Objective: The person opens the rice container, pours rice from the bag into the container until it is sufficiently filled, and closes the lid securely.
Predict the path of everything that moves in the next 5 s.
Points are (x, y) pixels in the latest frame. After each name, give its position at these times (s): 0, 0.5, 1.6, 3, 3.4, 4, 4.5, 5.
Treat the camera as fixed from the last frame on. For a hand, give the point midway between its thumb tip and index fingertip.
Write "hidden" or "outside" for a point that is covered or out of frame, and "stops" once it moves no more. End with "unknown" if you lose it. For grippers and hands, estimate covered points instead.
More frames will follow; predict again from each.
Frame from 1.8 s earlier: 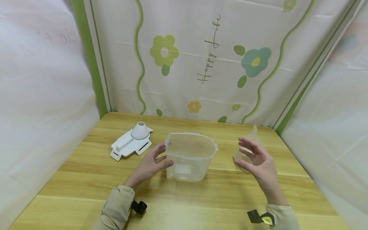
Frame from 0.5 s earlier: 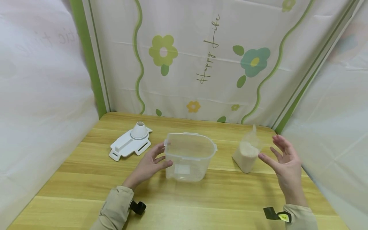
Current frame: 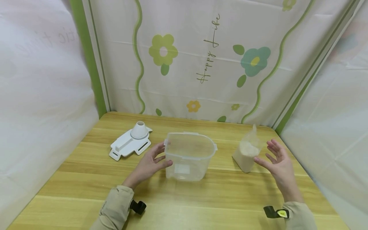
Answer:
right hand: (266, 150) (259, 153) (251, 153) (248, 155) stops

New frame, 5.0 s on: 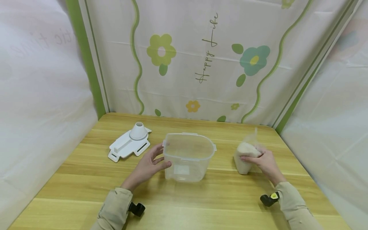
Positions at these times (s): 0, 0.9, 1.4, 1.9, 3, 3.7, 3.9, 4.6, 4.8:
clear plastic rice bag: (247, 153) (245, 153) (243, 152) (240, 147) (221, 136) (209, 135) (206, 135) (198, 138) (197, 138)
right hand: (246, 156) (243, 155) (242, 153) (238, 147) (220, 138) (212, 139) (209, 137) (203, 138) (202, 139)

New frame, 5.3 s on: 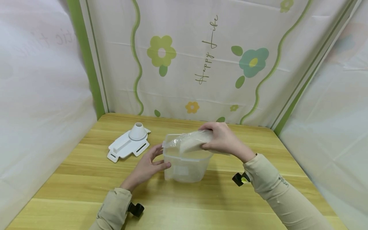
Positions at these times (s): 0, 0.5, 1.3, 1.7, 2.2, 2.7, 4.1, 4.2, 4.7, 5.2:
right hand: (200, 140) (199, 142) (198, 144) (197, 144) (197, 145) (196, 145) (194, 148) stops

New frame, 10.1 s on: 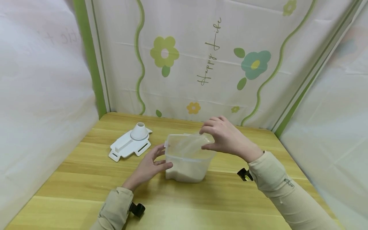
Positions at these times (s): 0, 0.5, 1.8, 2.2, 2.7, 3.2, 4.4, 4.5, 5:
clear plastic rice bag: (198, 142) (201, 143) (211, 135) (229, 137) (247, 141) (254, 144) (256, 153) (256, 153) (256, 156)
right hand: (202, 144) (203, 145) (223, 140) (243, 143) (259, 147) (264, 149) (266, 158) stops

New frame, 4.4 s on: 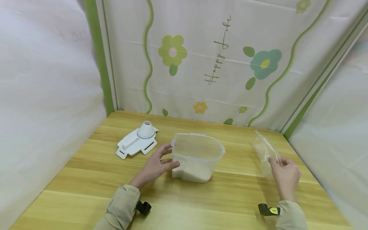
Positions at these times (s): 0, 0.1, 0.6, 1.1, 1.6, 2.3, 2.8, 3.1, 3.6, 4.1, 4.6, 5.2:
clear plastic rice bag: (267, 154) (267, 155) (266, 157) (267, 160) stops
left hand: (176, 153) (176, 153) (176, 154) (176, 154) (176, 154) (176, 154) (176, 154) (176, 154) (177, 154) (177, 154) (175, 154) (143, 127)
right hand: (276, 160) (276, 160) (275, 162) (277, 164) (275, 164) (273, 163) (259, 148) (236, 153) (222, 158) (216, 159) stops

